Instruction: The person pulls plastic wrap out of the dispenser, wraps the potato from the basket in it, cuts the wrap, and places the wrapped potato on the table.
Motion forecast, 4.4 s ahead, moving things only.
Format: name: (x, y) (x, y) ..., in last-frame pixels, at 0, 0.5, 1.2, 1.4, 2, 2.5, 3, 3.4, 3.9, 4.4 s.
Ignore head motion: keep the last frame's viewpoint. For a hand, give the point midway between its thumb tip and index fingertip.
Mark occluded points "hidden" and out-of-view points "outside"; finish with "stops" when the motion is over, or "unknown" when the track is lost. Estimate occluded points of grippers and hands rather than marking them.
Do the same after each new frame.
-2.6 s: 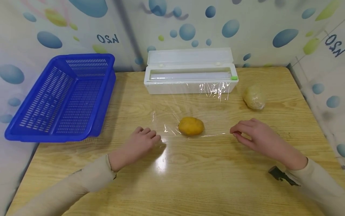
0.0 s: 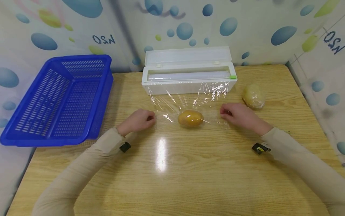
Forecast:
yellow-brown potato: (190, 118) (190, 121) (190, 121) (190, 124) (191, 125) (191, 125) (190, 125) (190, 125) (190, 127) (188, 127)
left hand: (150, 121) (149, 120) (142, 121) (142, 121) (169, 120) (174, 125) stops
right hand: (219, 116) (222, 116) (227, 117) (227, 117) (230, 113) (203, 119) (198, 121) (195, 121) (193, 123) (192, 128)

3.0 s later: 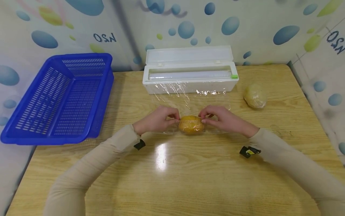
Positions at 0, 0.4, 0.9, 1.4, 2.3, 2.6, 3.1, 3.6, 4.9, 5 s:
yellow-brown potato: (191, 124) (191, 124) (191, 126) (189, 126) (191, 122) (191, 121) (191, 115) (189, 109) (189, 106) (189, 105)
clear plastic wrap sheet: (191, 109) (190, 109) (191, 110) (190, 110) (190, 107) (191, 106) (190, 103) (190, 99) stops
left hand: (175, 122) (175, 121) (176, 123) (176, 123) (182, 119) (185, 123) (185, 116) (184, 111) (181, 102) (181, 103)
right hand: (199, 121) (196, 120) (194, 123) (193, 127) (193, 122) (192, 121) (191, 116) (191, 109) (193, 103) (193, 105)

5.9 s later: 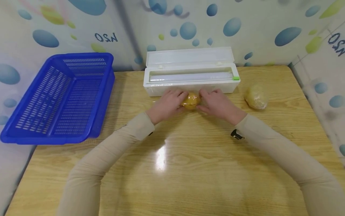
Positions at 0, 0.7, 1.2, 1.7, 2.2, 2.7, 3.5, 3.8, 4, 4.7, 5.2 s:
clear plastic wrap sheet: (191, 97) (190, 96) (192, 96) (194, 96) (214, 102) stops
left hand: (183, 102) (181, 100) (183, 101) (185, 99) (192, 95) (219, 82) (230, 79) (231, 79) (232, 78) (230, 79) (228, 78)
right hand: (197, 102) (197, 97) (201, 96) (227, 81) stops

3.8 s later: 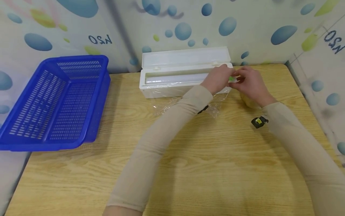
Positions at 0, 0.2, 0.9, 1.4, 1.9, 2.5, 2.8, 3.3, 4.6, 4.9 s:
clear plastic wrap sheet: (211, 106) (211, 106) (211, 106) (211, 106) (211, 106) (211, 106) (211, 106) (211, 106) (211, 106) (189, 101)
green slide cutter: (232, 79) (231, 78) (230, 79) (230, 79) (215, 80) (187, 81) (184, 82) (147, 83) hidden hidden
left hand: (228, 79) (228, 78) (227, 79) (225, 78) (211, 79) (180, 81) (176, 82) (142, 84) (150, 86) (150, 86)
right hand: (228, 81) (228, 81) (226, 81) (226, 81) (225, 83) (225, 83) (225, 83) (226, 83) (222, 82) (222, 88)

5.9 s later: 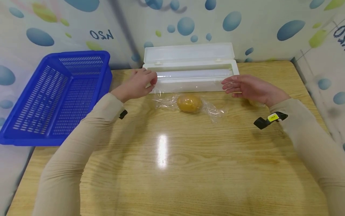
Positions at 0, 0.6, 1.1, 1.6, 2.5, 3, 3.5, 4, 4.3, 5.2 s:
clear plastic wrap sheet: (190, 97) (190, 97) (189, 98) (189, 97) (190, 102) (190, 99) (189, 100) stops
left hand: (151, 85) (152, 89) (149, 89) (152, 95) (155, 102) (154, 93) (162, 96) (163, 103) (161, 99) (169, 104)
right hand: (223, 82) (222, 88) (225, 82) (224, 89) (222, 99) (223, 82) (223, 92) (215, 105) (218, 106) (209, 109)

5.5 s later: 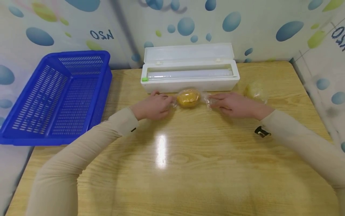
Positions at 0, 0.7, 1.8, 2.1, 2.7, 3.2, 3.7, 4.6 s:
yellow-brown potato: (189, 98) (187, 98) (190, 100) (191, 101) (190, 102) (191, 104) stops
clear plastic wrap sheet: (190, 98) (188, 98) (190, 100) (191, 101) (190, 102) (191, 104) (192, 106) (191, 108)
left hand: (170, 106) (170, 105) (178, 99) (180, 99) (184, 101) (185, 103) (189, 102) (187, 99)
right hand: (212, 107) (195, 94) (198, 100) (198, 101) (190, 101) (196, 108) (197, 115) (199, 118)

